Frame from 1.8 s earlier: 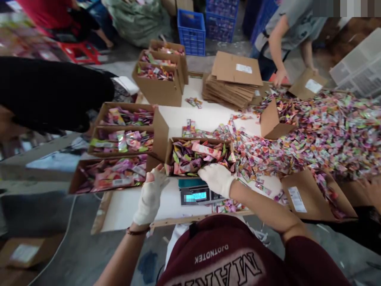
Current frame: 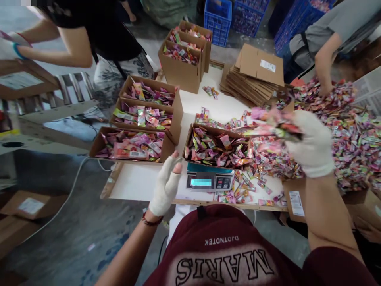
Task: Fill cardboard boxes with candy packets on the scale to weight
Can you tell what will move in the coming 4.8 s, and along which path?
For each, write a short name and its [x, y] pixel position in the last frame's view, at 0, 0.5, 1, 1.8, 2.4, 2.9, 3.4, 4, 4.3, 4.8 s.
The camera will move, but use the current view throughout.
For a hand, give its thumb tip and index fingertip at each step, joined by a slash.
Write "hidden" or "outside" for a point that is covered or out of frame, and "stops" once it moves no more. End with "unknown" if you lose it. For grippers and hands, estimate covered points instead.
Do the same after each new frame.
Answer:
open cardboard box of candy: [219, 149] [219, 149] [219, 149] [219, 149] [219, 149] [219, 149] [219, 149] [220, 144] [203, 160] [134, 155]
open cardboard box of candy: [132, 146] [132, 146] [132, 146] [132, 146] [138, 123] [141, 121] stops
small bunch of candy packets: hidden hidden [234, 141] [274, 147] hidden hidden hidden hidden hidden hidden
orange and pink candy packet: hidden hidden hidden hidden hidden [272, 162] [241, 155] stops
right hand: [284, 132]/[277, 121] [241, 152]/[242, 131] [236, 138]/[232, 140] [271, 147]/[269, 139] unknown

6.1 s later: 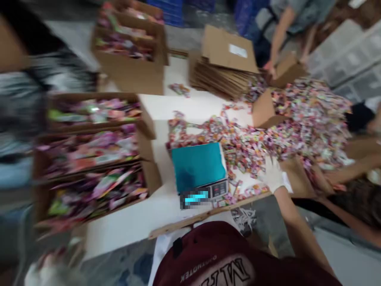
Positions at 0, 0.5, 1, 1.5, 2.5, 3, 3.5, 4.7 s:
open cardboard box of candy: [95, 195] [95, 195] [95, 195] [95, 195] [95, 195] [105, 178] [99, 140] [99, 140]
open cardboard box of candy: [301, 178] [294, 174] [279, 162] [207, 158] [215, 164] stops
handful of pink candy packets: hidden hidden hidden hidden [212, 162] [280, 148] hidden hidden
right hand: [257, 169]/[263, 158] [300, 179]/[305, 175] [302, 176]/[300, 177] [225, 178]/[219, 178] [218, 170]/[207, 155] [277, 150]/[275, 143] [218, 174]/[208, 157] [213, 162]/[202, 154]

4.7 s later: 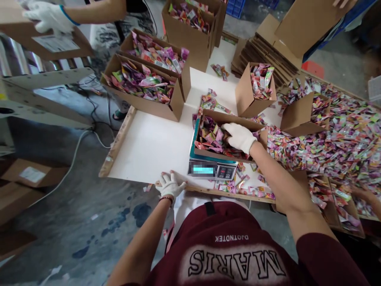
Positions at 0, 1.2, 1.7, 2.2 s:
small bunch of candy packets: [225, 133] [272, 138] hidden hidden
left hand: [185, 182]/[170, 172] [171, 142]/[167, 135] [172, 158]/[166, 151] [178, 135]/[173, 127]
right hand: [228, 138]/[221, 128] [272, 144]/[271, 133] unknown

